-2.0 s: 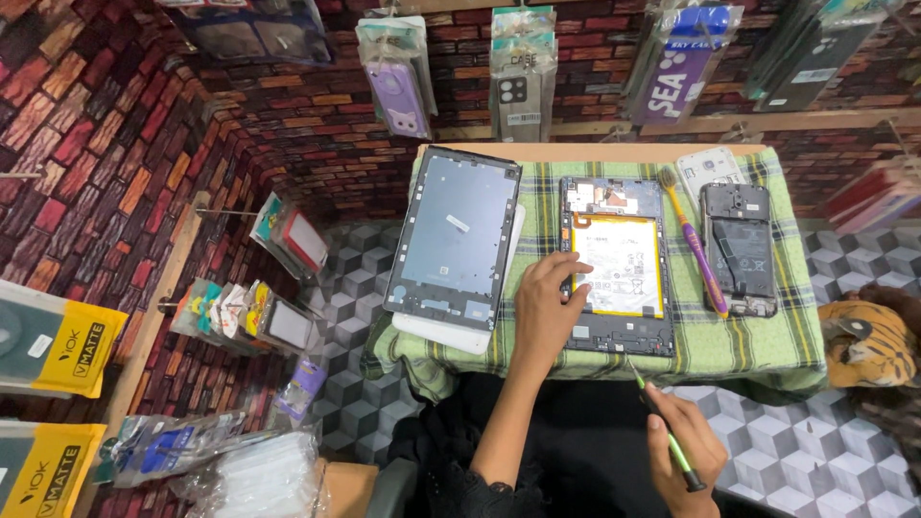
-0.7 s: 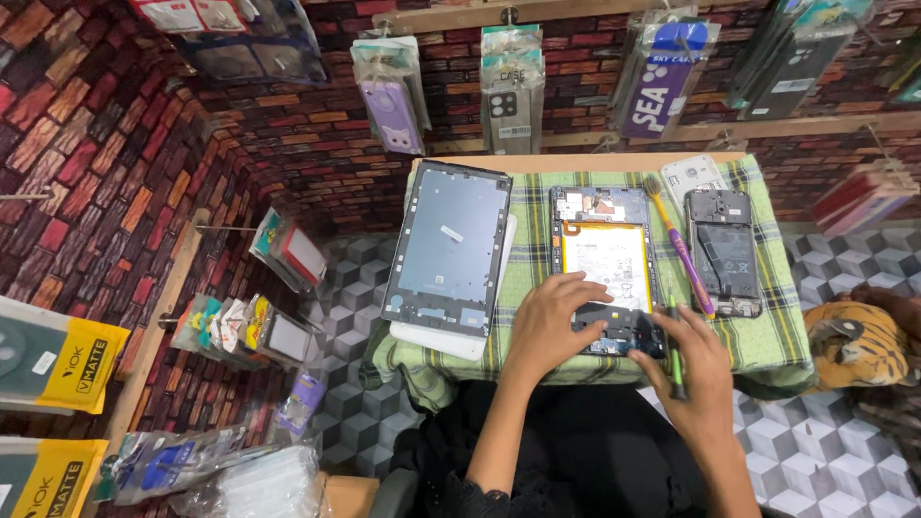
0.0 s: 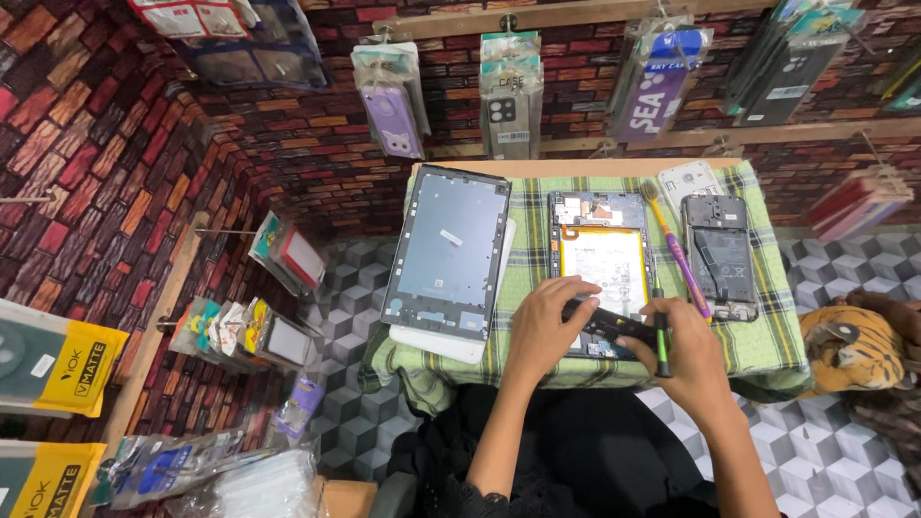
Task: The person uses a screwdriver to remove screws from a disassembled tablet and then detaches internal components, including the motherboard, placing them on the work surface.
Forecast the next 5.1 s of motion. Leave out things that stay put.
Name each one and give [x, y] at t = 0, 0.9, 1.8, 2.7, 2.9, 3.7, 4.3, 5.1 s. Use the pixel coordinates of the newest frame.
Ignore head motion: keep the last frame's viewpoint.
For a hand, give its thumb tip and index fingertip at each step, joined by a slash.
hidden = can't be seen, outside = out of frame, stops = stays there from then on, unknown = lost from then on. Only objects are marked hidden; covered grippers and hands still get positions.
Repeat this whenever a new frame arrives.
green and black screwdriver: [661, 334] [576, 270] [648, 308] [638, 353] [638, 354] [654, 339] [481, 236] [644, 228]
black plastic speaker cover strip: [613, 325] [530, 227] [467, 202] stops
small narrow blue circuit board: [604, 348] [604, 348] [604, 348] [611, 336] [611, 336] [604, 304] [462, 236] [470, 237]
left hand: [594, 300]/[595, 292] [582, 299]/[574, 285] [580, 302]/[596, 283] [574, 300]/[590, 284] [574, 300]/[589, 286] [578, 300]/[590, 284] [590, 297]/[588, 279] [580, 306]/[595, 292]
right hand: [621, 342]/[649, 310] [545, 267]/[571, 237] [633, 322]/[628, 305] [633, 360]/[628, 344] [630, 358]/[628, 343] [641, 327]/[638, 313] [497, 243]/[477, 240] [626, 213]/[628, 209]

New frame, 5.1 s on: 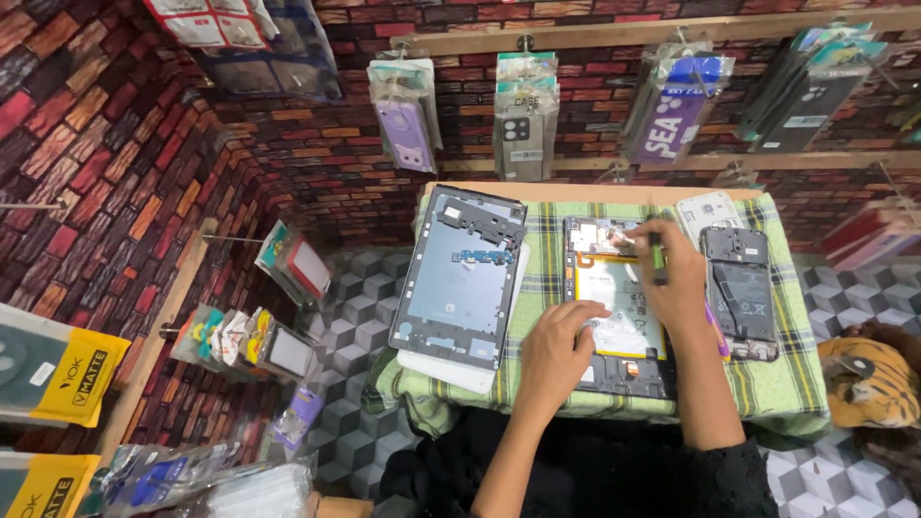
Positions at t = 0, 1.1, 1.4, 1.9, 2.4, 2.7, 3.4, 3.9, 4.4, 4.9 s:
green and black screwdriver: [656, 252] [668, 235] [671, 230] [652, 237] [635, 243] [636, 233] [555, 206] [589, 220] [636, 218] [630, 212]
small black and silver cover bracket: [603, 236] [603, 236] [603, 236] [603, 236] [600, 236] [600, 235] [504, 229] [480, 221] stops
right hand: [638, 237]/[640, 232] [633, 238]/[645, 226] [638, 235]/[668, 213] [649, 257]/[637, 233] [624, 260]/[625, 257] [621, 256]/[627, 244] [543, 238]/[544, 226] [572, 230]/[573, 212] [623, 229]/[627, 220] [621, 235]/[619, 210]

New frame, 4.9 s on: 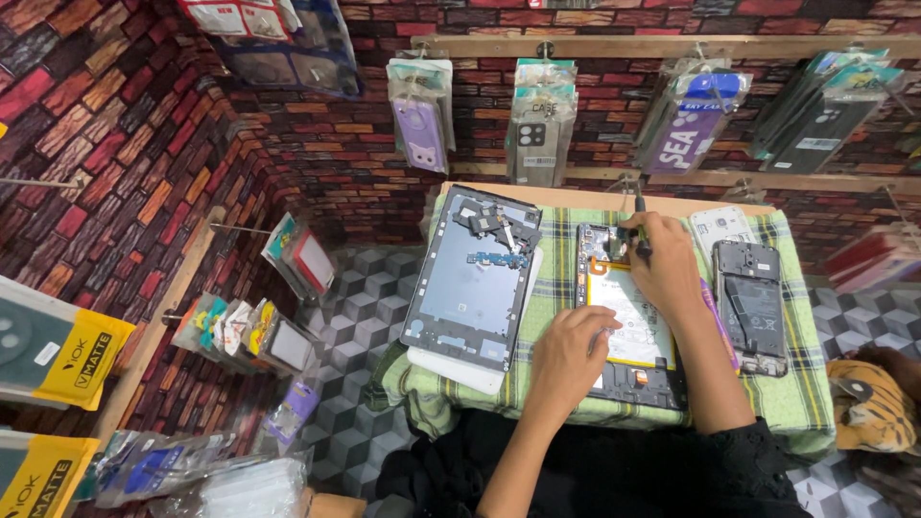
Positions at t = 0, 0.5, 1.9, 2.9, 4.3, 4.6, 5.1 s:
green and black screwdriver: [640, 223] [626, 213] [673, 232] [681, 233] [689, 223] [683, 215] [678, 214]
right hand: [630, 245]/[629, 221] [619, 246]/[617, 223] [690, 215]/[670, 224] [705, 211]/[681, 222] [701, 199]/[669, 212] [691, 185]/[667, 212] [699, 181]/[668, 202]

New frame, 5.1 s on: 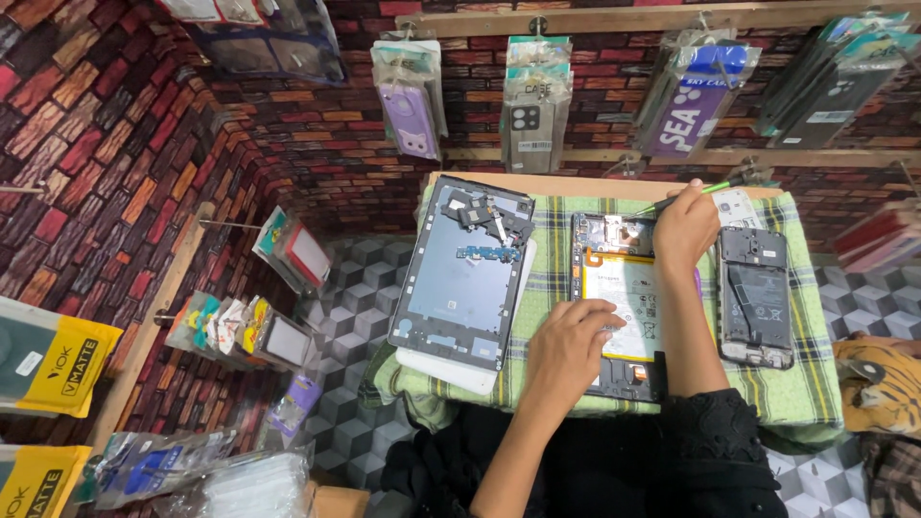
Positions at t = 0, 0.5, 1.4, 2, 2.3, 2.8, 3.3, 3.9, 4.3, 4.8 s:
green and black screwdriver: [681, 197] [677, 199] [679, 200] [637, 210] [613, 210] [619, 208] [645, 201] [653, 220] [651, 208] [637, 241]
right hand: [702, 161]/[670, 185] [697, 161]/[669, 185] [708, 166]/[672, 183] [620, 208]/[620, 202] [605, 226]/[596, 207] [595, 222]/[605, 201] [624, 238]/[633, 207] [652, 238]/[643, 217] [646, 224]/[638, 203] [638, 266]/[626, 244]

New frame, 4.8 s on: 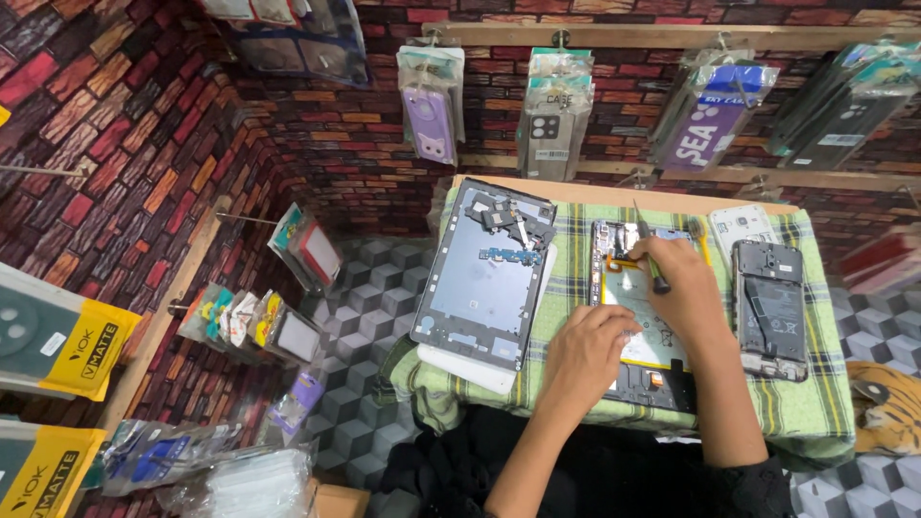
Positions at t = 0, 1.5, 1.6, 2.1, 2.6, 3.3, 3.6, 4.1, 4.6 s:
green and black screwdriver: [649, 252] [668, 235] [669, 233] [663, 226] [667, 223] [721, 224] [606, 187] [535, 224] hidden
blue tablet motherboard: [630, 240] [630, 242] [628, 242] [626, 241] [630, 241] [659, 220] [556, 217] [511, 252] [513, 263]
left hand: [625, 338]/[637, 332] [621, 338]/[632, 331] [621, 337]/[633, 332] [623, 336]/[634, 329] [622, 337]/[633, 330] [624, 334]/[634, 330] [618, 337]/[621, 325] [619, 337]/[621, 315] [626, 331]/[636, 326]
right hand: [649, 277]/[638, 254] [650, 248]/[647, 229] [650, 250]/[648, 229] [628, 238]/[645, 222] [626, 241]/[645, 219] [670, 230]/[695, 224] [561, 191]/[599, 172] [522, 219]/[536, 188] [702, 290]/[711, 259]

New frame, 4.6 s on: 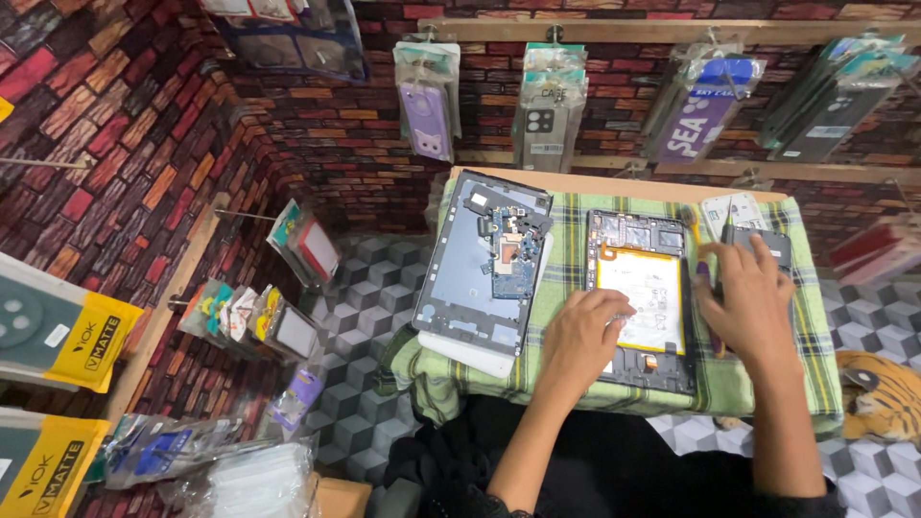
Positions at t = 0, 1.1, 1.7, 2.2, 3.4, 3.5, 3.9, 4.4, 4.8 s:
purple and yellow toothbrush: [704, 276] [640, 258] [647, 253] [653, 279] [689, 301] [693, 328] [694, 374] [598, 427] [660, 430]
left hand: [621, 321]/[631, 316] [598, 314]/[577, 266] [600, 322]/[575, 266] [600, 326]/[579, 272] [597, 325]/[588, 287] stops
right hand: [695, 280]/[704, 250] [643, 286]/[646, 255] [658, 291]/[646, 250] [671, 310]/[661, 278] [704, 346]/[691, 296] [707, 378]/[693, 325] [708, 427]/[698, 377] [609, 467]/[596, 422] [666, 472]/[656, 427]

